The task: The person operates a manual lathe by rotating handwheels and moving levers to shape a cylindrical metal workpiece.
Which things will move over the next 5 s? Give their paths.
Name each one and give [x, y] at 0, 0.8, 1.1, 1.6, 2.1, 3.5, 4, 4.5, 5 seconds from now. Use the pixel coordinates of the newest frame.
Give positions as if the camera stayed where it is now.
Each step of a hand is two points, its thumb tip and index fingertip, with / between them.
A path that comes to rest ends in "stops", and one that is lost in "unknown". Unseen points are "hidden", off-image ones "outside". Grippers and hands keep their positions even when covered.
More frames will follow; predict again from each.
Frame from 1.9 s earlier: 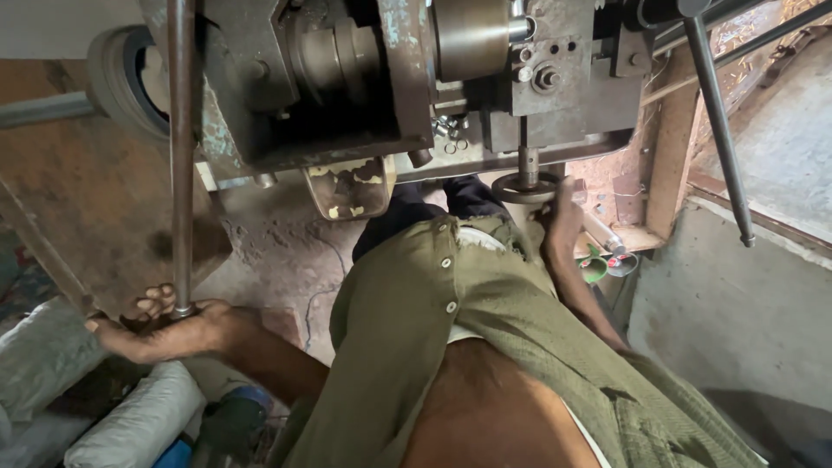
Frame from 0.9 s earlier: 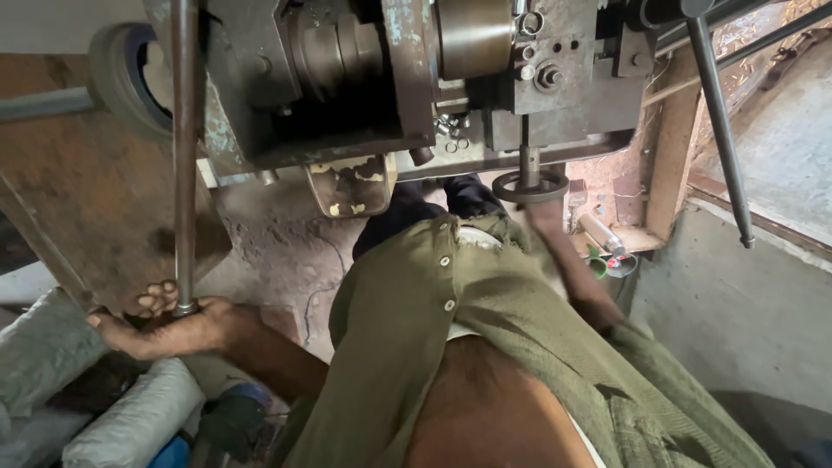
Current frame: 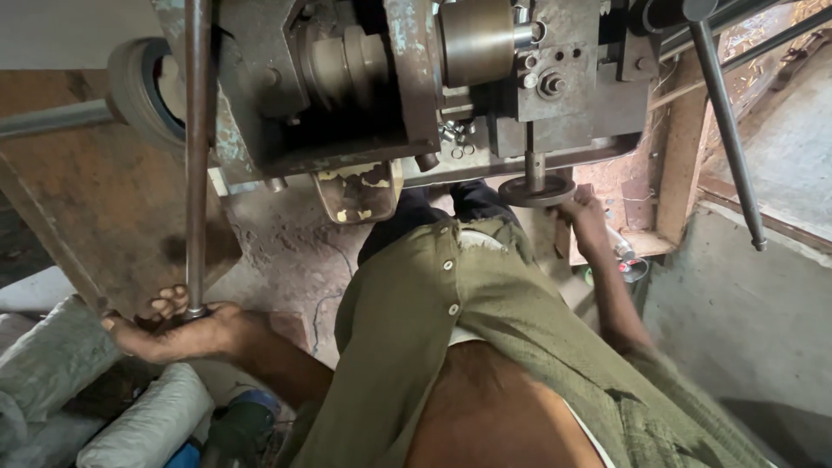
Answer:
left hand: [131, 334]/[122, 309] [112, 333]/[137, 312] [113, 329]/[134, 309] [170, 322]/[121, 324] [123, 332]/[124, 315] [144, 337]/[125, 316] [153, 339]/[125, 321] [166, 341]/[107, 324] [173, 331]/[118, 331]
right hand: [544, 199]/[537, 203] [594, 178]/[552, 195] [547, 194]/[533, 206] [531, 223]/[524, 222] [514, 211]/[506, 209] [516, 199]/[506, 209] [511, 207]/[512, 204] [538, 213]/[533, 206] [575, 188]/[546, 204]

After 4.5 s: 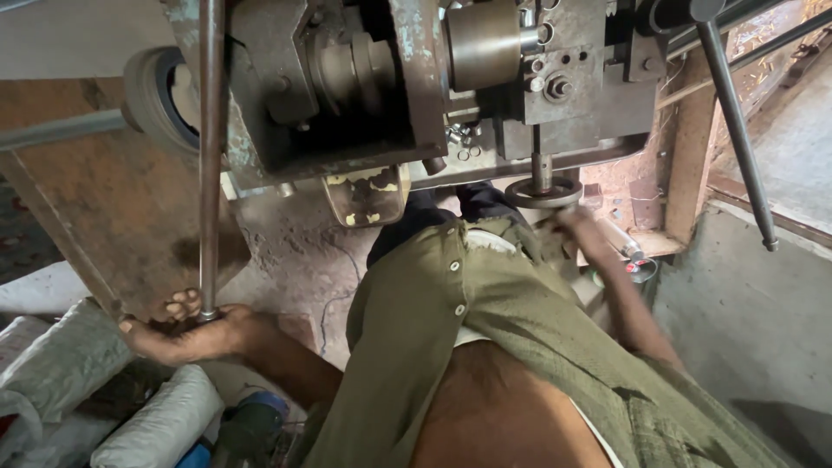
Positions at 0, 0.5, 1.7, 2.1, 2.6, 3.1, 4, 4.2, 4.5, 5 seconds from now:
left hand: [183, 338]/[126, 321] [189, 329]/[136, 328] [174, 329]/[132, 320] [211, 300]/[144, 330] [227, 318]/[136, 328] [136, 336]/[144, 309] [149, 336]/[126, 313] [195, 306]/[146, 334] [193, 319]/[129, 333] [183, 337]/[128, 319]
right hand: [548, 214]/[542, 207] [586, 189]/[556, 205] [556, 217]/[548, 223] [528, 200]/[531, 192] [520, 215]/[525, 195] [604, 182]/[565, 205] [552, 221]/[545, 224] [518, 201]/[514, 199] [521, 208]/[515, 199] [531, 210]/[530, 205]

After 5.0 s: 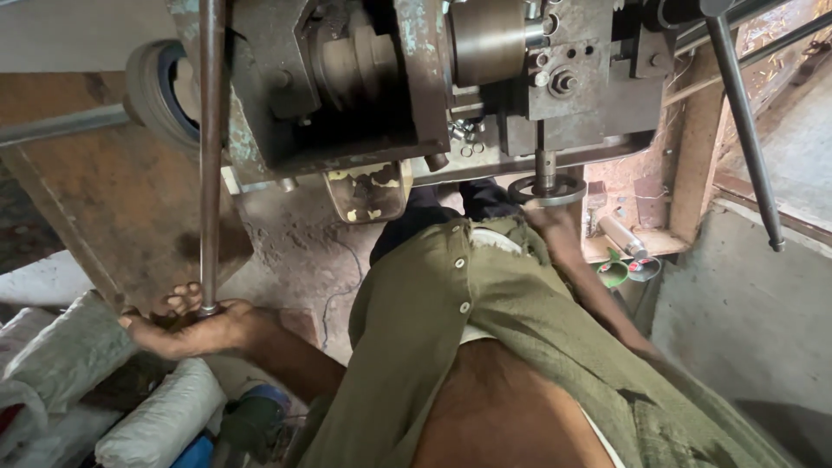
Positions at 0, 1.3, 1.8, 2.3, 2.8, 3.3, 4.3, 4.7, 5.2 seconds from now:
left hand: [184, 333]/[129, 316] [166, 332]/[131, 315] [182, 331]/[126, 320] [125, 326]/[135, 299] [144, 334]/[133, 302] [152, 333]/[129, 308] [136, 336]/[127, 305] [164, 319]/[126, 315] [142, 331]/[133, 301]
right hand: [534, 206]/[532, 201] [558, 204]/[554, 205] [524, 198]/[517, 192] [529, 202]/[524, 198] [605, 174]/[561, 186] [503, 203]/[511, 189] [552, 205]/[544, 203] [569, 190]/[549, 198] [609, 176]/[563, 192]

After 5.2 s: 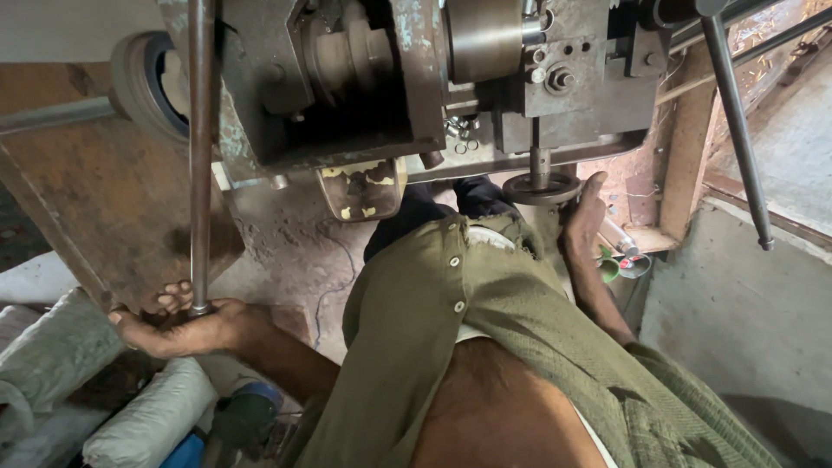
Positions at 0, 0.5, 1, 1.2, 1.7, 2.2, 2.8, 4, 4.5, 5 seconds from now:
left hand: [135, 330]/[125, 299] [122, 321]/[143, 304] [159, 327]/[145, 302] [140, 334]/[122, 303] [116, 328]/[135, 307] [116, 326]/[133, 306] [125, 336]/[124, 306] [108, 324]/[129, 305] [111, 322]/[130, 303] [120, 327]/[133, 298]
right hand: [606, 175]/[560, 190] [509, 189]/[514, 188] [527, 197]/[521, 185] [528, 201]/[523, 192] [525, 199]/[523, 201] [600, 175]/[560, 196] [515, 190]/[509, 188] [517, 199]/[517, 188] [599, 176]/[555, 198] [574, 183]/[546, 202]

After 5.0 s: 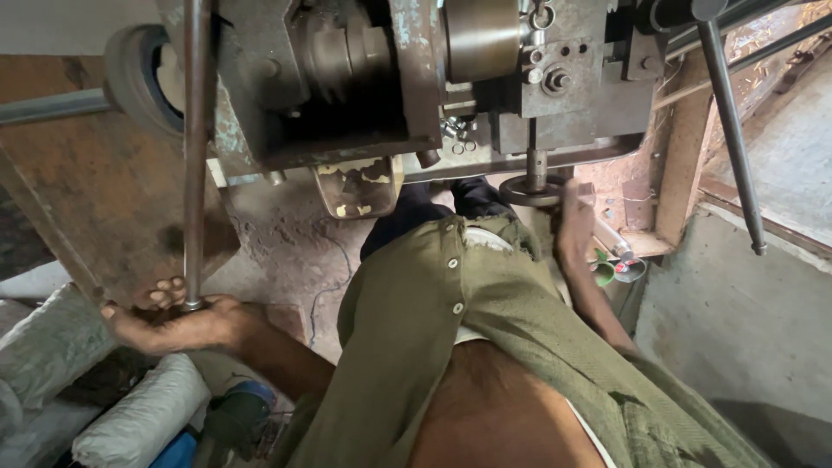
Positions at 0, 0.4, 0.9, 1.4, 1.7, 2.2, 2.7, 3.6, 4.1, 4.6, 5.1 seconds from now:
left hand: [114, 323]/[126, 295] [117, 323]/[115, 295] [171, 319]/[111, 324] [103, 323]/[129, 305] [104, 324]/[123, 304] [108, 323]/[126, 301] [128, 327]/[107, 299] [115, 325]/[105, 299] [108, 320]/[111, 298] [109, 322]/[122, 301] [159, 325]/[111, 315]
right hand: [572, 184]/[543, 202] [548, 206]/[543, 208] [520, 200]/[512, 191] [508, 203]/[514, 195] [586, 182]/[551, 197] [600, 174]/[554, 195] [533, 195]/[534, 192] [540, 196]/[536, 195] [585, 178]/[551, 190] [569, 187]/[543, 201] [544, 214]/[538, 221]

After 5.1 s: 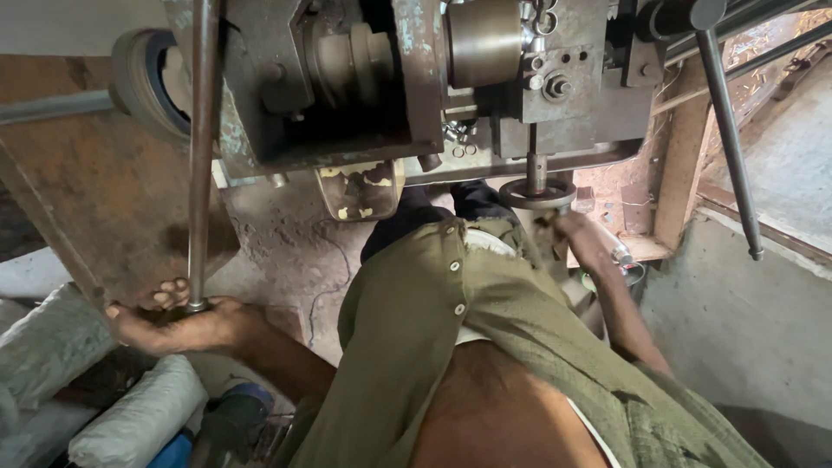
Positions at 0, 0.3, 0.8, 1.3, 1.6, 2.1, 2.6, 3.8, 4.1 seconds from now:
left hand: [165, 324]/[119, 314] [190, 307]/[135, 326] [171, 323]/[111, 315] [113, 326]/[137, 304] [114, 325]/[138, 304] [114, 319]/[129, 296] [179, 304]/[137, 318] [106, 320]/[119, 300] [110, 321]/[131, 305]
right hand: [547, 218]/[540, 225] [526, 203]/[508, 193] [537, 206]/[535, 197] [592, 187]/[556, 191] [599, 184]/[555, 202] [512, 200]/[509, 193] [517, 198]/[515, 195] [597, 183]/[557, 209] [574, 190]/[545, 213]

